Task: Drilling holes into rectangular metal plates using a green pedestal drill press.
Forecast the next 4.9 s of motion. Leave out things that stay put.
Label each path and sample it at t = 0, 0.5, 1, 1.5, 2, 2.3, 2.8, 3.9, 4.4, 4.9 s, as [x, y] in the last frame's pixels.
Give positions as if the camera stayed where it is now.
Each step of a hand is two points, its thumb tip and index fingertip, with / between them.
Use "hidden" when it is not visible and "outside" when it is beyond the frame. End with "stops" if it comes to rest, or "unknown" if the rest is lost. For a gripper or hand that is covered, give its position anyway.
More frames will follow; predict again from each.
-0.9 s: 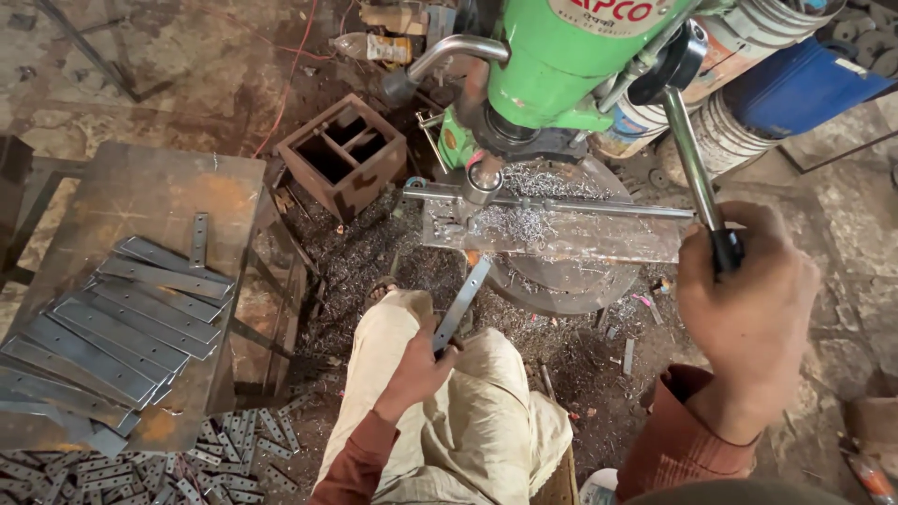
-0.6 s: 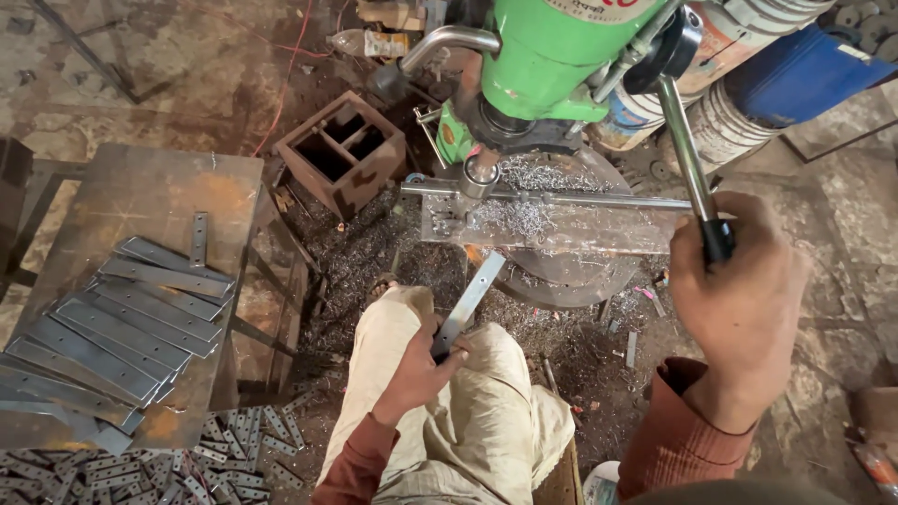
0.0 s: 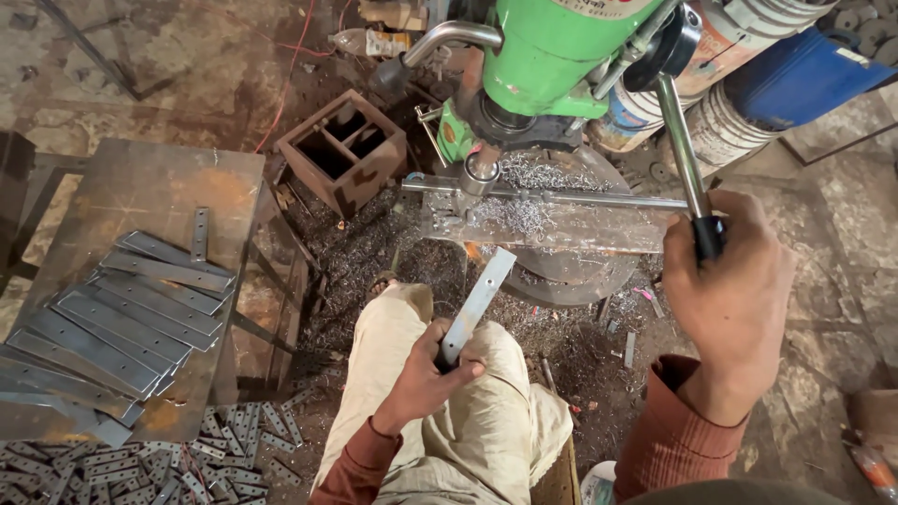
rectangular steel plate with holes: [476, 306] [429, 346] [447, 387] [456, 337] [460, 270] [459, 244] [459, 242] [460, 254] stops
chrome drill press feed lever with black grip: [685, 166] [686, 165] [688, 163] [691, 167] [691, 163] [701, 159] [693, 158] [646, 172] [683, 151] [643, 167]
left hand: [477, 366]/[467, 337] [437, 348]/[436, 336] [444, 396]/[444, 385] [454, 352]/[460, 323] [462, 279]/[471, 267] [459, 258]/[470, 256] [458, 254]/[471, 257] [448, 253]/[476, 263] [446, 248]/[464, 262] [447, 248]/[466, 262]
right hand: [690, 222]/[704, 217] [686, 218]/[706, 211] [684, 217]/[706, 209] [685, 215]/[708, 203] [689, 215]/[712, 207] [702, 206]/[727, 193] [697, 211]/[705, 212] [635, 223]/[644, 223] [692, 198]/[696, 199] [632, 218]/[638, 218]

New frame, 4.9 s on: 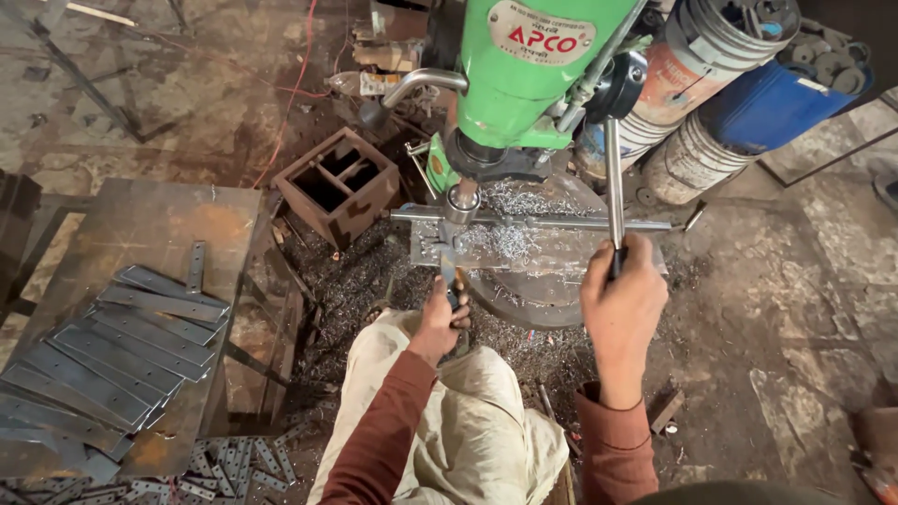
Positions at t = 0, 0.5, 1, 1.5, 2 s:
rectangular steel plate with holes: [449, 281] [448, 280] [450, 281] [481, 317] [499, 347]
chrome drill press feed lever with black grip: [615, 196] [609, 198] [651, 177] [659, 196] [658, 201]
left hand: [439, 276]/[457, 289] [439, 275]/[460, 286] [441, 292]/[464, 303] [457, 338]/[481, 359] [466, 369]/[494, 399]
right hand: [608, 244]/[615, 245] [601, 243]/[610, 243] [660, 210]/[674, 216] [663, 234]/[683, 237] [659, 241]/[682, 239]

